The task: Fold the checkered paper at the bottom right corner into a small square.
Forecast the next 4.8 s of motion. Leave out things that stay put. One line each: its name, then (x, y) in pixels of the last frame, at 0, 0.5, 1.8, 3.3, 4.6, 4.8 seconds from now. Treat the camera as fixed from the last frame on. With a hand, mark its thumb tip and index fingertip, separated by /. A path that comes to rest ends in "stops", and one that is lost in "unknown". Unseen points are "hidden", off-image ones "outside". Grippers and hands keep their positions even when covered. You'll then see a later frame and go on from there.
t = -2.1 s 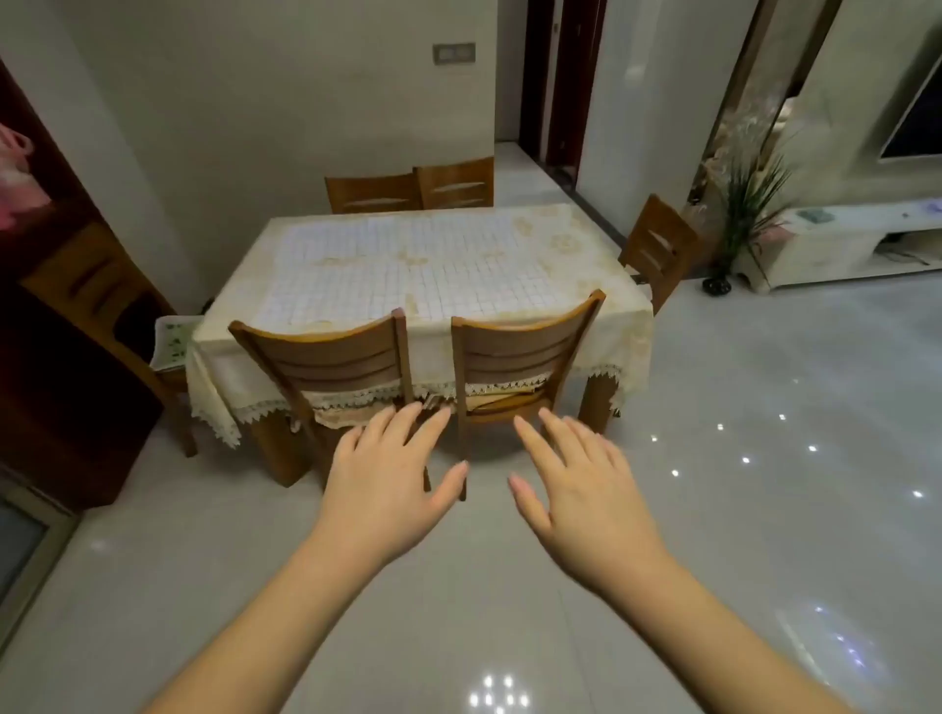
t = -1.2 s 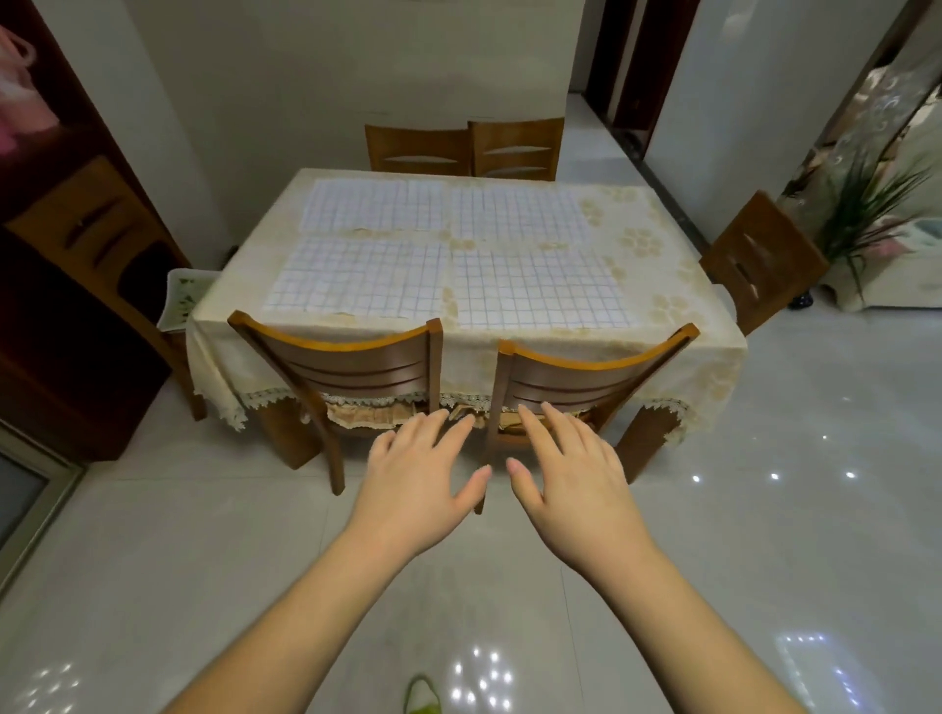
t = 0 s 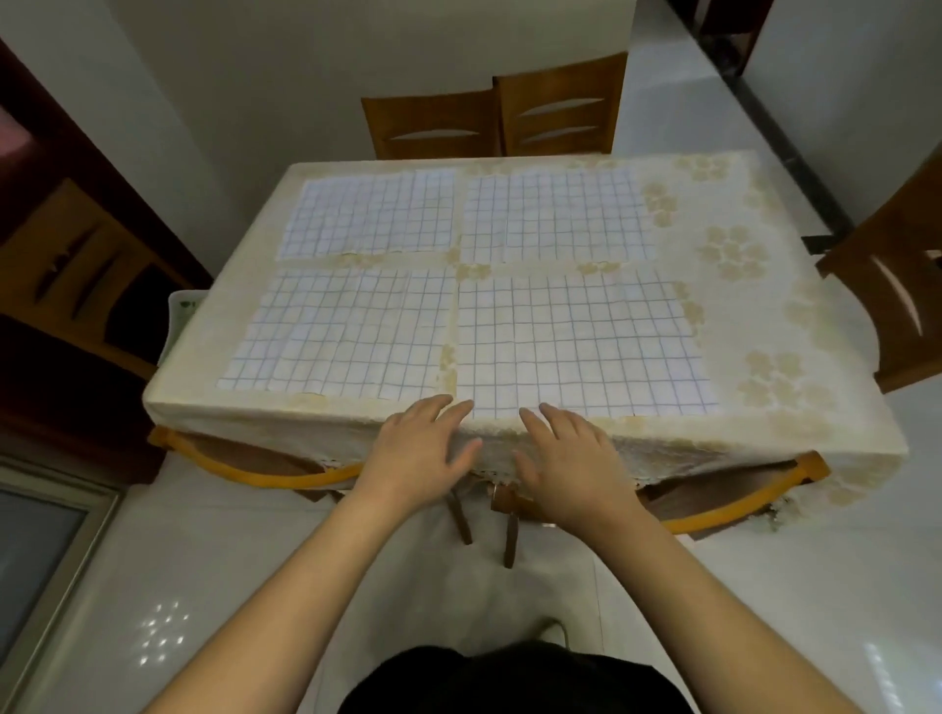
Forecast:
white checkered paper: (577, 340) (577, 340) (564, 345) (574, 348) (592, 372) (591, 374)
left hand: (478, 434)/(470, 392) (462, 394)/(458, 365) (430, 345)/(438, 342) (564, 279)/(562, 275) (540, 355)/(529, 352) (548, 364)/(532, 360)
right hand: (515, 446)/(524, 400) (500, 408)/(506, 373) (461, 379)/(475, 375) (567, 363)/(571, 380) (664, 406)/(675, 405) (654, 389)/(681, 369)

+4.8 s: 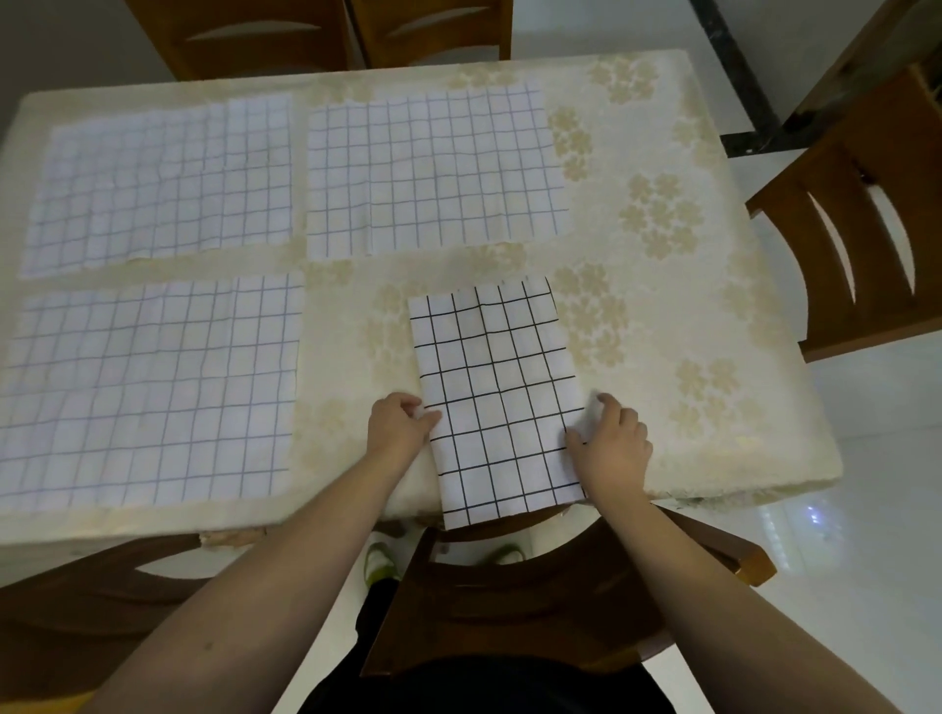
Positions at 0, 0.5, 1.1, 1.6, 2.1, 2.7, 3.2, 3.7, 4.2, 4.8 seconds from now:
white checkered paper: (497, 397) (502, 393) (499, 397) (502, 397) (501, 404) (499, 416) (503, 441) (507, 441) (506, 440) (493, 430)
left hand: (438, 410)/(418, 401) (444, 422)/(419, 400) (427, 396)/(418, 399) (428, 389)/(421, 388) (425, 397)/(429, 394) (415, 416)/(427, 408) (393, 410)/(420, 405) (426, 399)/(443, 389) (450, 443)/(451, 445) (439, 423)/(429, 423)
right hand: (570, 433)/(600, 401) (447, 499)/(444, 448) (528, 422)/(530, 395) (543, 367)/(564, 374) (553, 386)/(550, 378) (566, 394)/(551, 391) (591, 400)/(556, 399) (564, 377)/(568, 351) (489, 460)/(492, 410) (552, 406)/(548, 393)

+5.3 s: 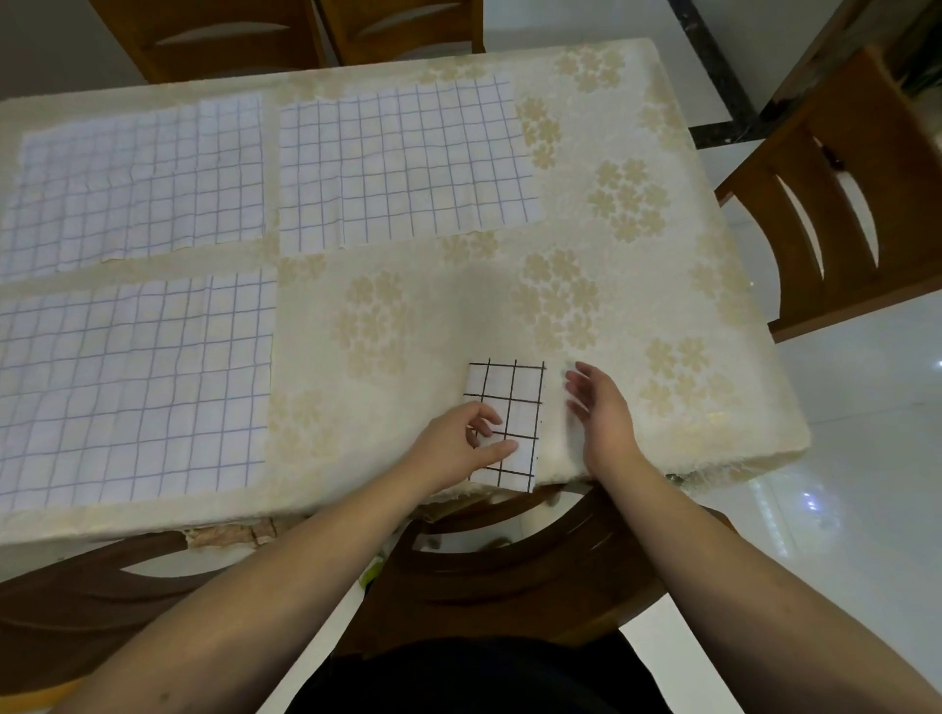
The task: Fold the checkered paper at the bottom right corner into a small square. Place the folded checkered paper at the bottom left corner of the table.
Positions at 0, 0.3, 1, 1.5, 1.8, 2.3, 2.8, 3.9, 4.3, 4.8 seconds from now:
white checkered paper: (503, 424) (499, 426) (501, 431) (498, 429) (493, 433) (455, 478) (392, 676) outside outside outside
left hand: (514, 441)/(501, 422) (476, 454)/(458, 422) (463, 444)/(455, 436) (457, 427)/(450, 420) (444, 416)/(443, 412) (395, 480)/(406, 472) (314, 652)/(326, 641) outside outside outside
right hand: (588, 376)/(571, 367) (564, 369)/(559, 346) (509, 386)/(522, 369) (521, 386)/(533, 393) (539, 387)/(538, 393) (510, 450)/(505, 455) (479, 688)/(479, 710) outside outside outside

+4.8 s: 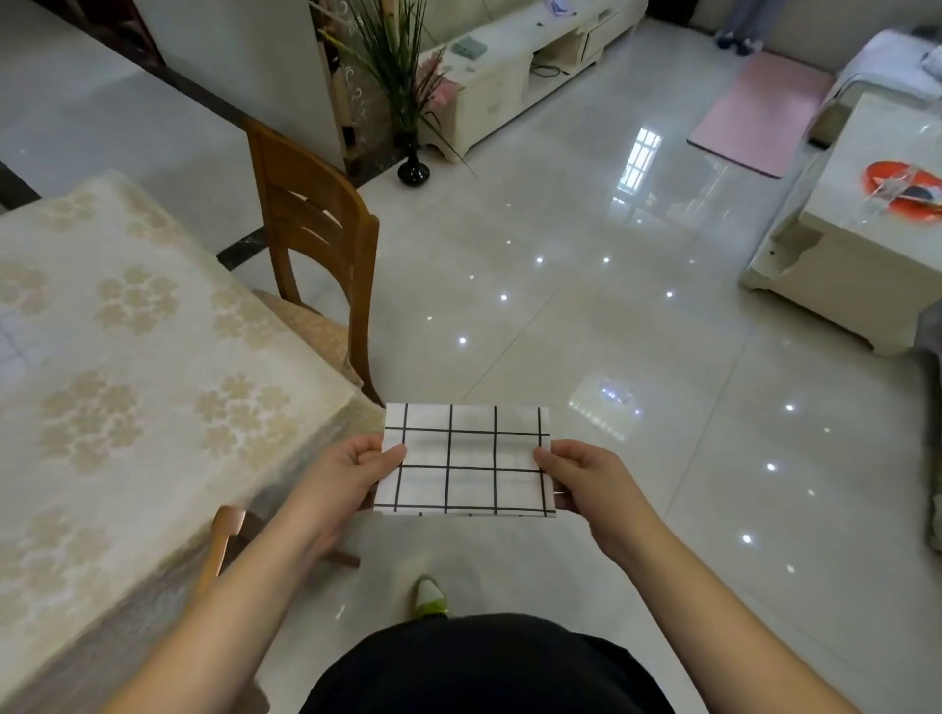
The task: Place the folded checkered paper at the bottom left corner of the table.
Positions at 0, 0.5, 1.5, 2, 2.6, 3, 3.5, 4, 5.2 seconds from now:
white checkered paper: (467, 459) (469, 350) (476, 186) (415, 100) (402, 62) (377, 44) (298, 35) (238, 37) (76, 61)
left hand: (406, 450)/(410, 456) (427, 329)/(414, 354) (436, 184)/(440, 188) (382, 81)/(380, 114) (370, 72)/(371, 70) (349, 44)/(349, 44) (272, 40)/(276, 41) (209, 41)/(207, 41) (67, 80)/(66, 78)
right hand: (536, 454)/(528, 460) (526, 343)/(522, 350) (514, 175)/(513, 180) (452, 87)/(447, 91) (427, 45)/(425, 43) (400, 34)/(396, 34) (317, 21)/(313, 22) (255, 24)/(251, 26) (69, 41)/(65, 45)

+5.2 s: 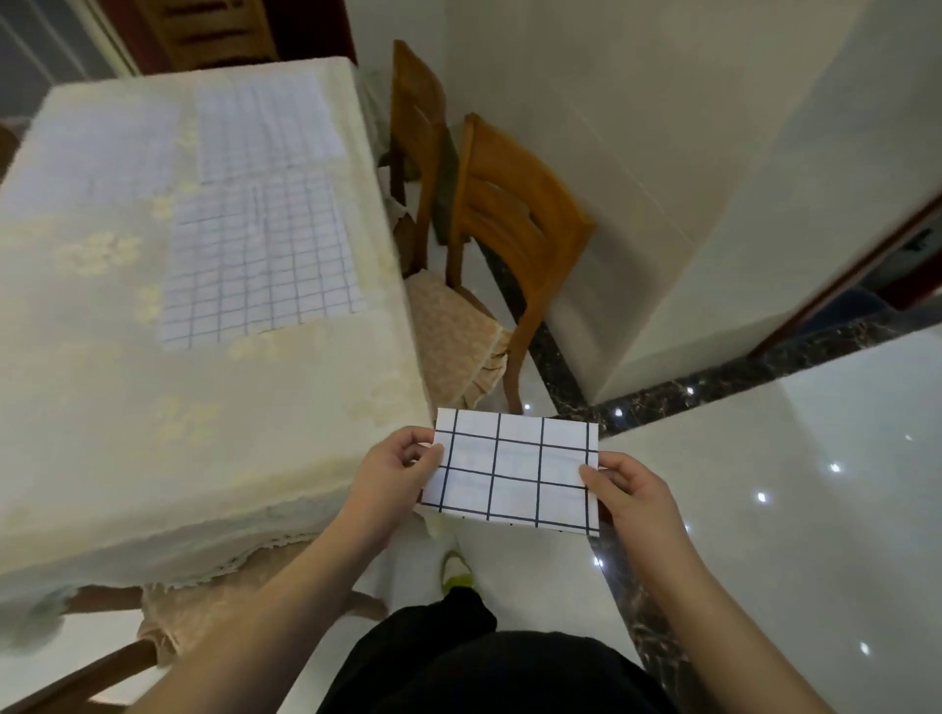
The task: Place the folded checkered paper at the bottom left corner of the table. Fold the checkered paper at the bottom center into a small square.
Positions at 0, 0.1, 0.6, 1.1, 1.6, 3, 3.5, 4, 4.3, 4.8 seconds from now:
white checkered paper: (512, 470) (499, 445) (443, 375) (400, 342) (373, 397) (381, 421) stops
left hand: (439, 445)/(443, 445) (425, 418)/(431, 420) (371, 360)/(373, 360) (352, 346)/(352, 345) (352, 426)/(353, 432) (397, 405)/(346, 416) (403, 403)/(350, 417) (330, 381)/(314, 376) (313, 373)/(294, 356) (291, 352)/(273, 332)
right hand: (586, 470)/(577, 461) (564, 432)/(557, 424) (484, 333)/(482, 330) (421, 278)/(418, 276) (361, 328)/(362, 329) (374, 386)/(337, 379) (373, 376)/(329, 371) (357, 352)/(324, 338) (348, 337)/(334, 315) (353, 326)/(344, 315)

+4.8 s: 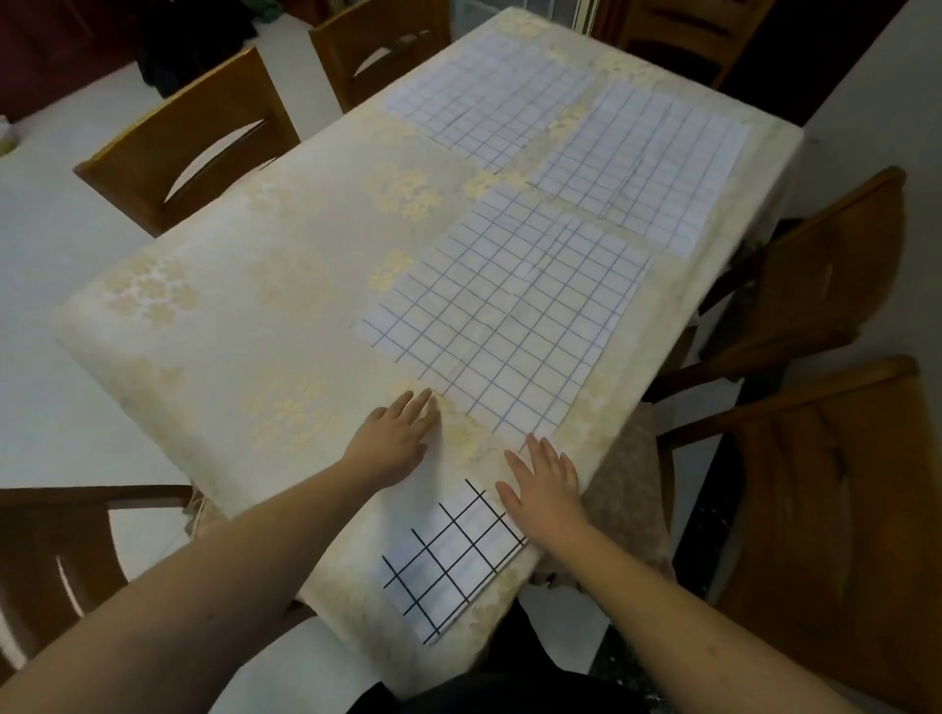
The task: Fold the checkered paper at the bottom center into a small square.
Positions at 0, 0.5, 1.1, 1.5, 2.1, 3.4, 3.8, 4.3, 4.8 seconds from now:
white checkered paper: (511, 306) (514, 303) (470, 360) (470, 393) (478, 382) (515, 387) (511, 374) (509, 375) (512, 365)
left hand: (428, 439)/(436, 399) (430, 420)/(436, 387) (355, 477)/(386, 457) (326, 467)/(334, 465) (321, 379)/(324, 374) (483, 287)/(483, 259) (477, 364)/(463, 327) (464, 379)/(440, 333) (387, 341)/(363, 351)
right hand: (500, 476)/(509, 442) (509, 479)/(529, 457) (498, 554)/(490, 522) (495, 553)/(482, 541) (549, 519)/(548, 491) (608, 378)/(618, 356) (528, 368)/(536, 337) (524, 372)/(540, 338) (502, 403)/(511, 371)

